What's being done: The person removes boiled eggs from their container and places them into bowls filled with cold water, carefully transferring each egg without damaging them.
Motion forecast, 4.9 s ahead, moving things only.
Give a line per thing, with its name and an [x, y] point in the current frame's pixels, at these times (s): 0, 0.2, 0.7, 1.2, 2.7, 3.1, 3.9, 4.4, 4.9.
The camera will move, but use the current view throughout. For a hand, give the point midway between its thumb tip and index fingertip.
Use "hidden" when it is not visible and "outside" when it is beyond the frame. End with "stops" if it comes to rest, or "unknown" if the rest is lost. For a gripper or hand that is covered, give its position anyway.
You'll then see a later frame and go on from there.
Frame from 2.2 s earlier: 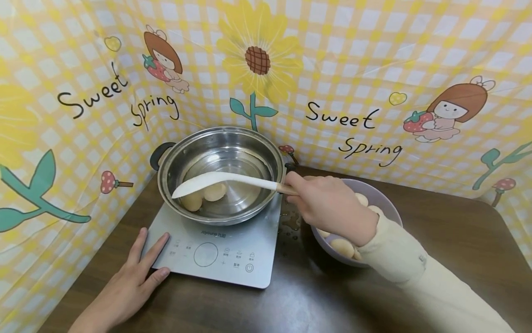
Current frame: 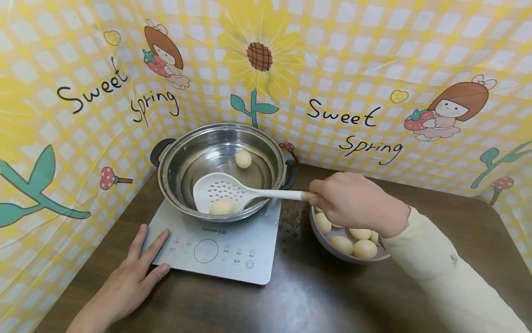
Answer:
white slotted spoon: [249, 193] [246, 194] [244, 193] [273, 189] [389, 210] [393, 206] [391, 198] [343, 179] [285, 159]
beige boiled egg: [222, 207] [214, 206] [209, 197] [235, 189] [345, 225] [342, 228] stops
right hand: [306, 203] [298, 203] [298, 201] [326, 199] [446, 244] [451, 245] [442, 241] [389, 216] [327, 190]

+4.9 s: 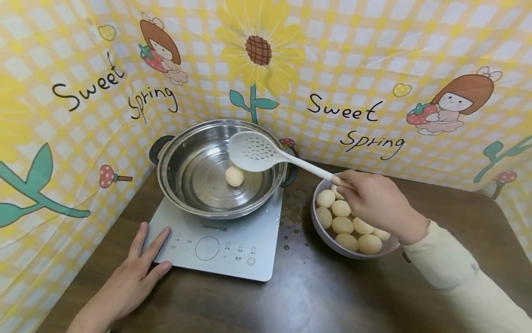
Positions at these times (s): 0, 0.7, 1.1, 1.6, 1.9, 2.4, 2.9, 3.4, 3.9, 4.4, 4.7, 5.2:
white slotted spoon: [285, 156] [257, 175] [253, 189] [252, 190] [254, 191] [289, 189] [357, 198] [396, 202] [418, 181] [416, 193] [425, 187] [423, 197]
beige boiled egg: [234, 176] [217, 199] [220, 204] [214, 198] [216, 193] [256, 184] [334, 185] [359, 192] [355, 195] stops
right hand: [327, 187] [306, 198] [308, 208] [305, 206] [308, 208] [346, 206] [420, 220] [449, 242] [456, 234] [467, 250] [467, 248] [471, 250]

